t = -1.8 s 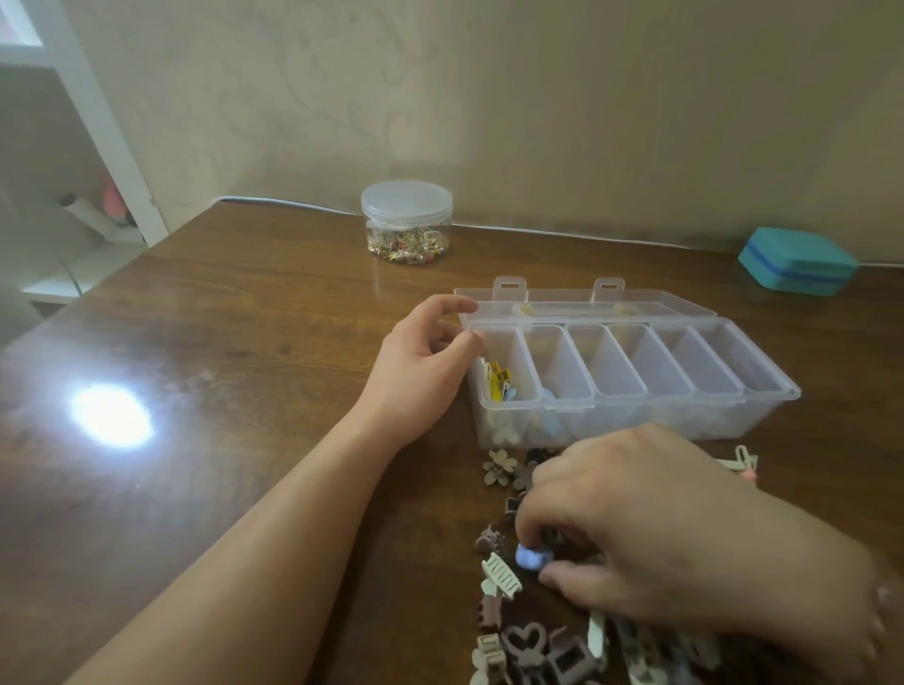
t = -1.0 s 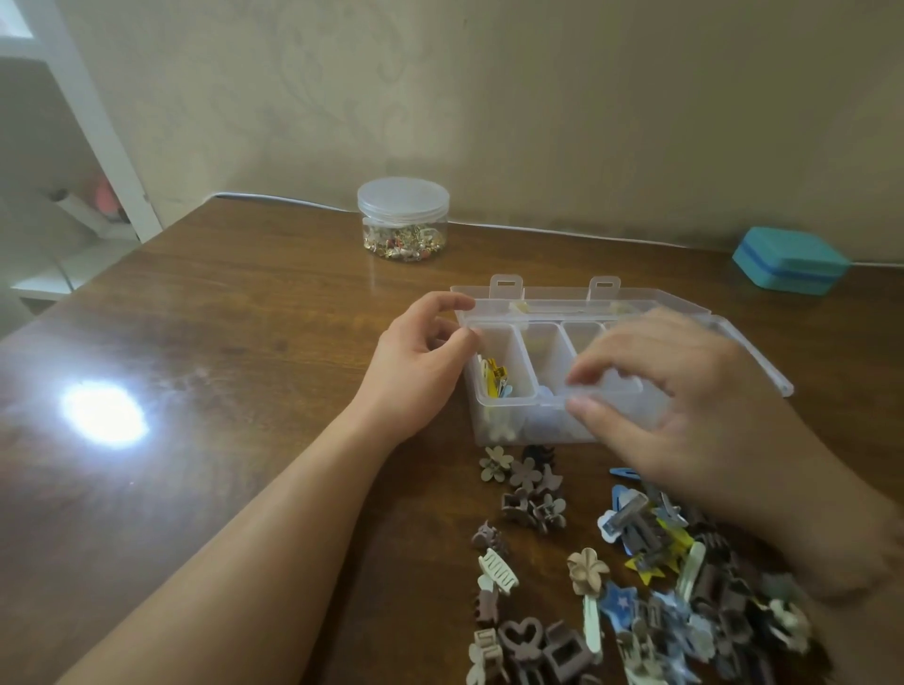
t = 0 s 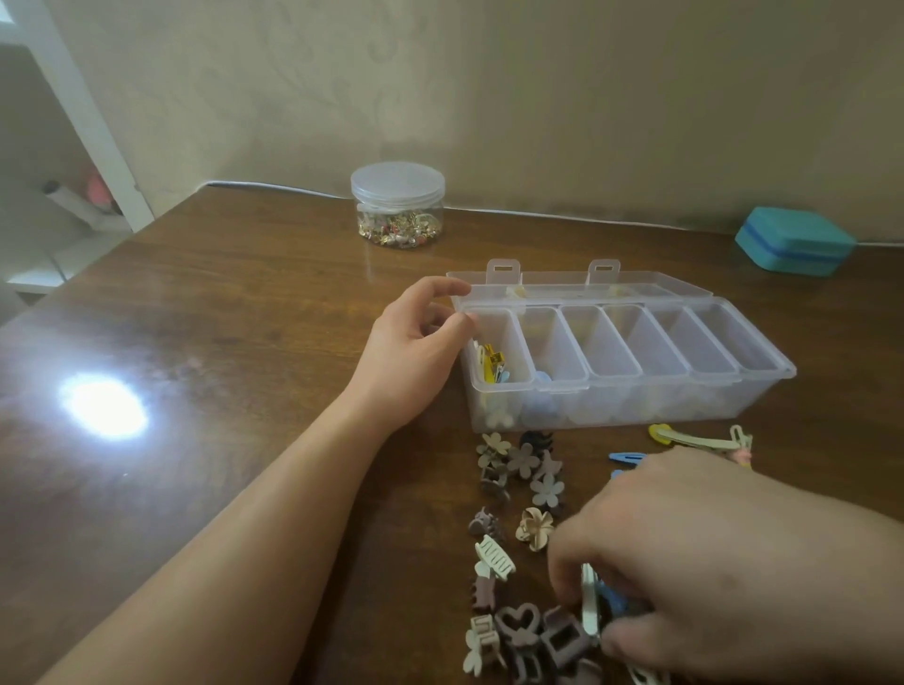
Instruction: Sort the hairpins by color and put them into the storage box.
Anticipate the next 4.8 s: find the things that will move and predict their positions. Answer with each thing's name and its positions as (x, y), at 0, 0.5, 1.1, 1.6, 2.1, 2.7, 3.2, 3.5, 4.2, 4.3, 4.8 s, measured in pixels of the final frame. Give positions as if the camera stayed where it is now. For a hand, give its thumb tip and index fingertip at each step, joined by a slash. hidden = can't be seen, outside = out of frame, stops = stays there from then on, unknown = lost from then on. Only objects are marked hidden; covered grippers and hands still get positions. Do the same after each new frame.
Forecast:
slim cream hair clip: (578, 462) (569, 362) (536, 365) stops
blue star hair clip: (614, 599) (614, 599) (614, 599) (614, 599) (614, 599) (614, 599) (583, 551) (556, 352) (542, 377) stops
pale green flower claw clip: hidden hidden hidden hidden hidden hidden hidden (666, 569) (652, 567) (623, 564) (580, 586)

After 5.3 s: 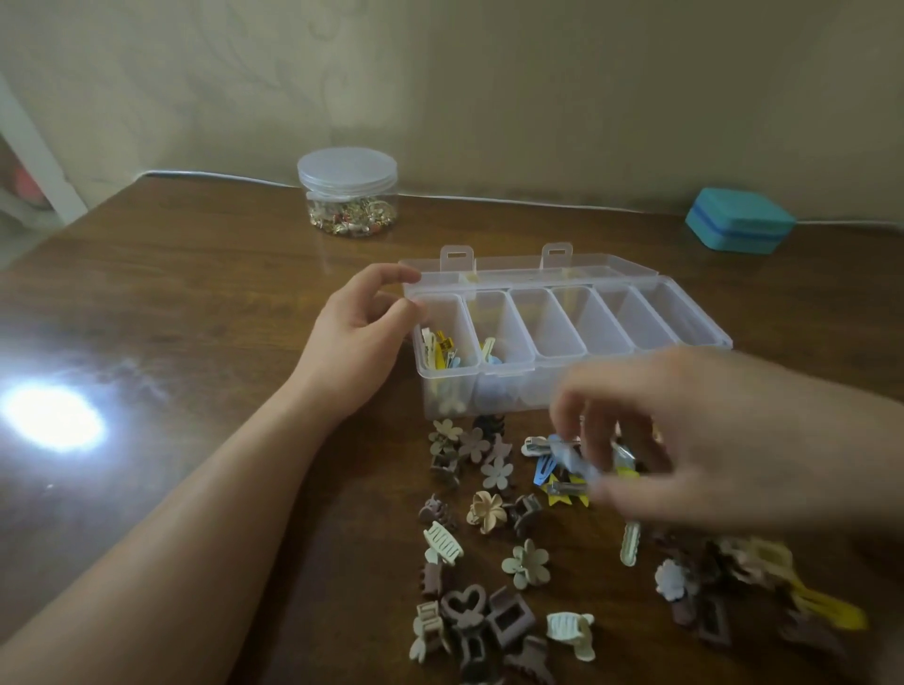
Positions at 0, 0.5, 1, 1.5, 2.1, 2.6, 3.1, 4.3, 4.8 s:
pale blue triple-star hair clip: (571, 456) (488, 345) (488, 345) (488, 345) hidden hidden hidden hidden hidden
white alligator hair clip: (541, 446) (541, 446) (549, 473) (561, 422) (491, 347) stops
blue snap hair clip: (544, 470) (544, 470) (544, 470) (544, 470) (544, 470) (540, 411) hidden hidden hidden
yellow double-star hair clip: (568, 490) (568, 490) (568, 490) (568, 490) (568, 490) (568, 490) (568, 490) (545, 331) hidden
right hand: (570, 530)/(544, 474) (520, 338)/(534, 347) (530, 444)/(533, 428) (538, 438)/(548, 423) (519, 457)/(508, 414) (547, 388)/(557, 386) (557, 397)/(560, 397) (539, 324)/(550, 324) (568, 454)/(536, 416)

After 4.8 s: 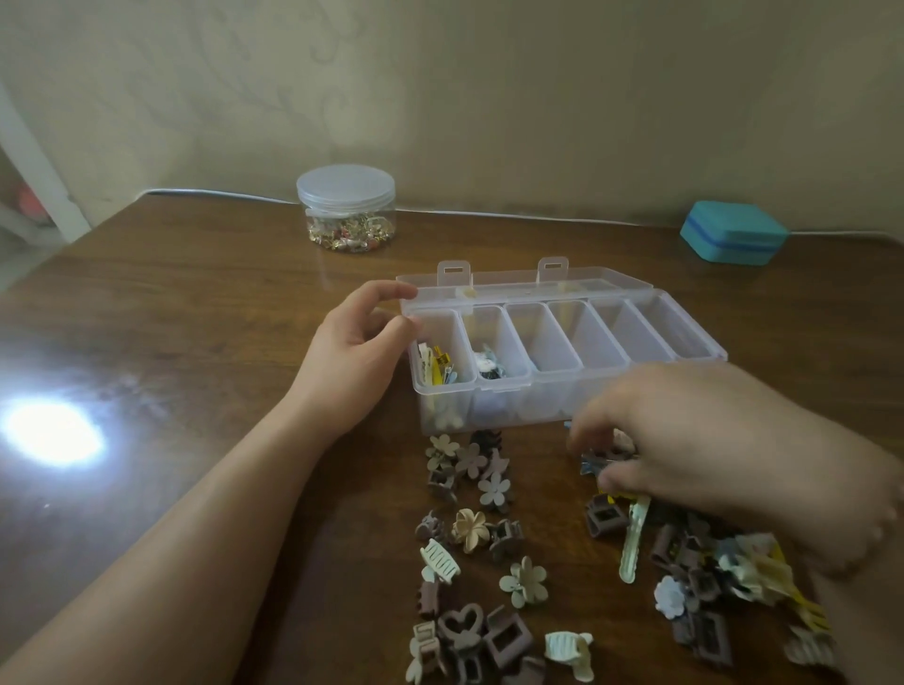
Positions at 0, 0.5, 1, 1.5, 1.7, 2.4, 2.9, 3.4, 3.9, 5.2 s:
blue snap clip with flower: (585, 437) (585, 437) (593, 431) (575, 470) (573, 472) (535, 355) (535, 355) hidden hidden hidden
cream hair clip with yellow tip: (616, 426) (616, 426) (616, 426) (616, 426) (616, 426) (616, 426) (617, 426) (582, 299) (529, 346) hidden
yellow bar hair clip: (579, 501) (579, 501) (579, 501) (579, 501) (579, 501) (579, 501) (579, 501) (579, 501) (579, 501) (557, 492)
right hand: (565, 471)/(532, 432) (548, 344)/(545, 322) (586, 430)/(564, 402) (568, 417)/(581, 423) (552, 456)/(561, 444) (549, 336)/(546, 305) (588, 428)/(584, 402) (595, 293)/(579, 283) (604, 489)/(584, 459) (535, 509)/(533, 462)

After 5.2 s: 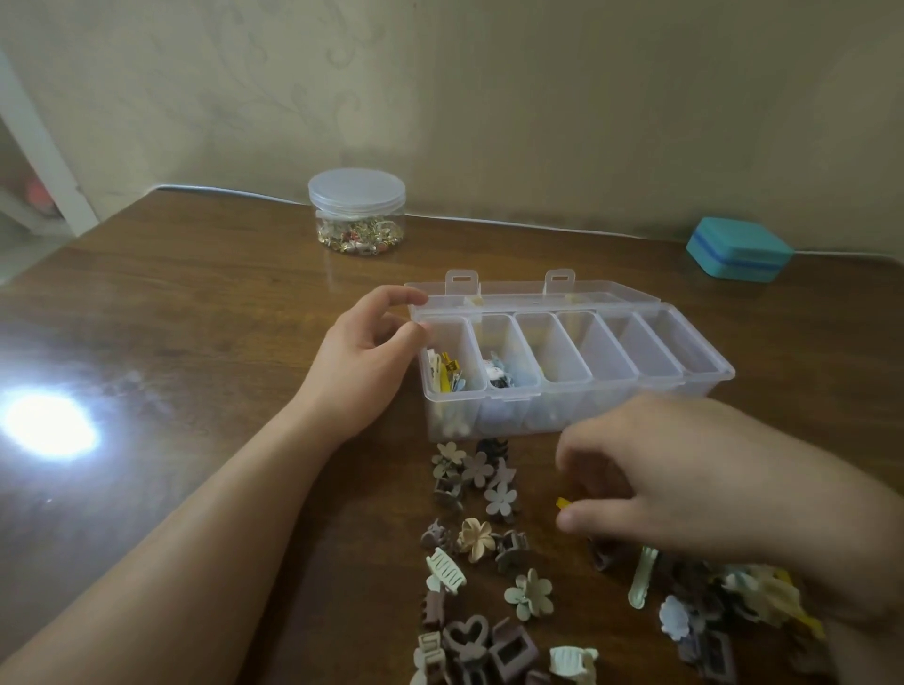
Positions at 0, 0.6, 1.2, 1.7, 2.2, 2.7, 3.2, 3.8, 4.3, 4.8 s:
yellow bar hair clip: (565, 504) (562, 479) (560, 456) (550, 515) (561, 326) (541, 372) (541, 372) hidden hidden hidden
long pale green hair clip: (643, 575) (643, 575) (643, 575) (643, 575) (643, 575) (643, 575) (619, 475) (540, 386) stops
hairpin with pink and yellow beads: (670, 470) (670, 470) (670, 470) (670, 470) (670, 470) (670, 470) (670, 470) (670, 470) (634, 467) (555, 337)
right hand: (543, 521)/(540, 473) (556, 486)/(522, 482) (575, 337)/(566, 334) (534, 538)/(521, 489) (567, 342)/(555, 316) (618, 516)/(603, 473) (617, 499)/(605, 478) (649, 329)/(657, 340) (617, 461)/(577, 434) (550, 325)/(559, 319)

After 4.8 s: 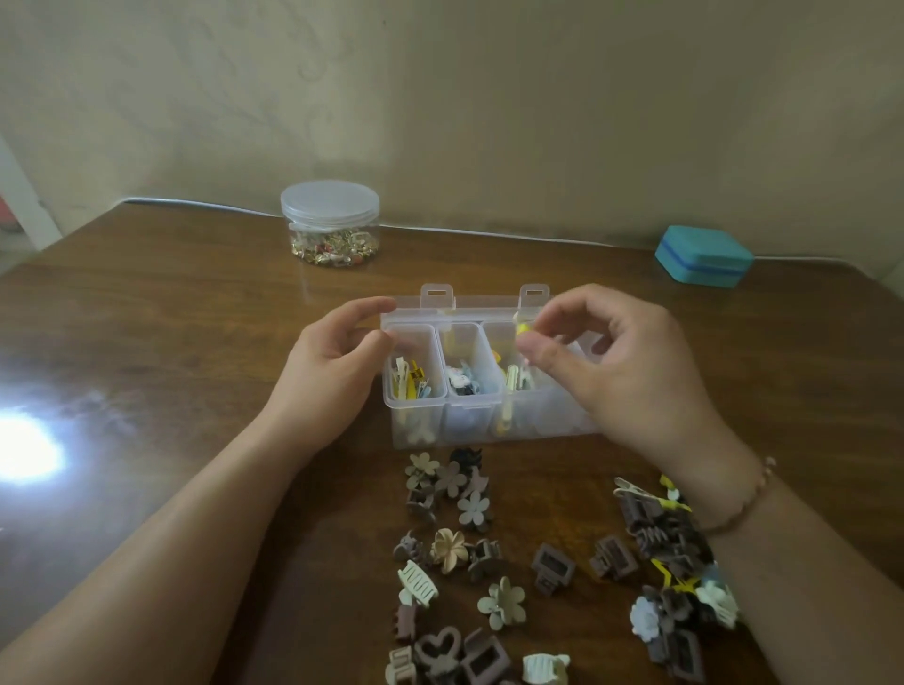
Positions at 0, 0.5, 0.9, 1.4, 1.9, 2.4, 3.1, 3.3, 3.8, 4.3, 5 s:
hairpin with pink and yellow beads: (524, 346) (505, 380) (505, 380) hidden hidden hidden hidden hidden hidden hidden hidden
hairpin with pink and yellow beads: (670, 491) (674, 469) (596, 423) (515, 375) (525, 379) stops
hairpin with two yellow beads: (653, 499) (653, 499) (653, 499) (653, 499) (618, 485) (641, 495) (484, 379) stops
yellow snap hair clip: (820, 642) (820, 642) (820, 642) (820, 642) (820, 642) (820, 642) (820, 642) (820, 642) (820, 642) (820, 642) (730, 428)
left hand: (388, 331)/(400, 297) (393, 333)/(402, 298) (389, 333)/(398, 296) (391, 332)/(400, 297) (390, 332)/(401, 297) (391, 330)/(400, 296) (389, 333)/(398, 294) (387, 334)/(398, 297) (385, 333)/(397, 299) (412, 333)/(422, 296) (407, 336)/(422, 303)
right hand: (517, 335)/(526, 328) (650, 447)/(653, 436) (621, 456)/(607, 465) (524, 368)/(515, 360) (604, 486)/(563, 472) (591, 462)/(590, 465) (551, 316)/(533, 283) (499, 365)/(476, 359) (556, 311)/(525, 275) (838, 683)/(776, 573) (728, 442)/(716, 422)

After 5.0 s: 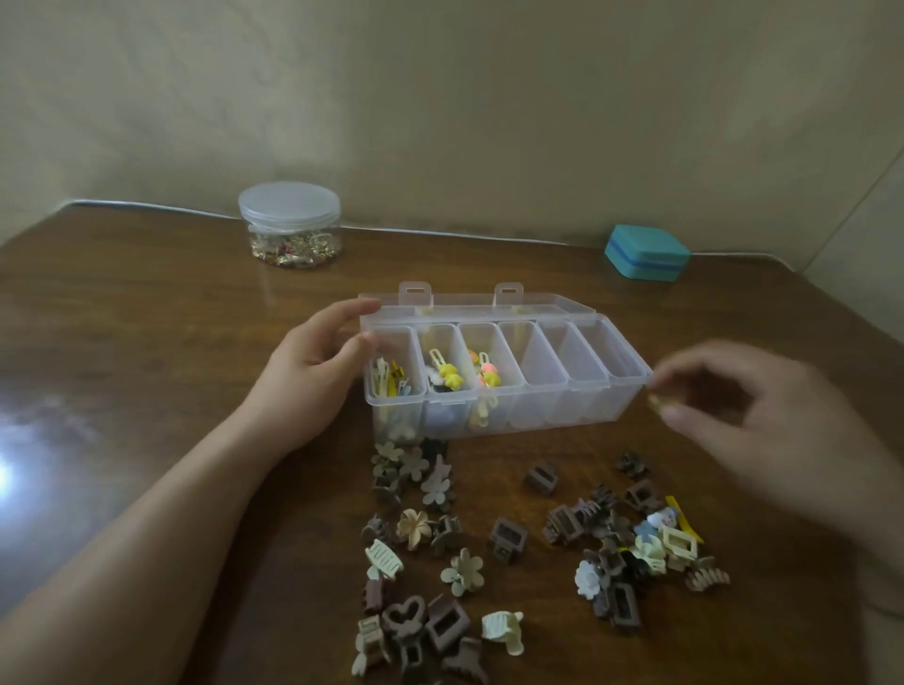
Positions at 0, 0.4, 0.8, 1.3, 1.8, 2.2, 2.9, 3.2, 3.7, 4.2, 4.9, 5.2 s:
yellow snap hair clip: (655, 401) (584, 388) (525, 378) (525, 378) (525, 378) (525, 378) hidden hidden hidden (493, 326) (484, 372) (484, 372)
thin yellow hair clip: (682, 517) (682, 517) (682, 517) (687, 525) (681, 503) (680, 489) hidden hidden hidden hidden hidden hidden
right hand: (654, 414)/(641, 396) (534, 319)/(532, 316) (619, 421)/(609, 413) (666, 527)/(638, 469) (675, 486)/(617, 444) (666, 477)/(635, 458) (516, 322)/(507, 329) (561, 399)/(510, 402) (564, 418)/(543, 392) (498, 325)/(481, 316) (678, 603)/(657, 546) (645, 544)/(620, 506)

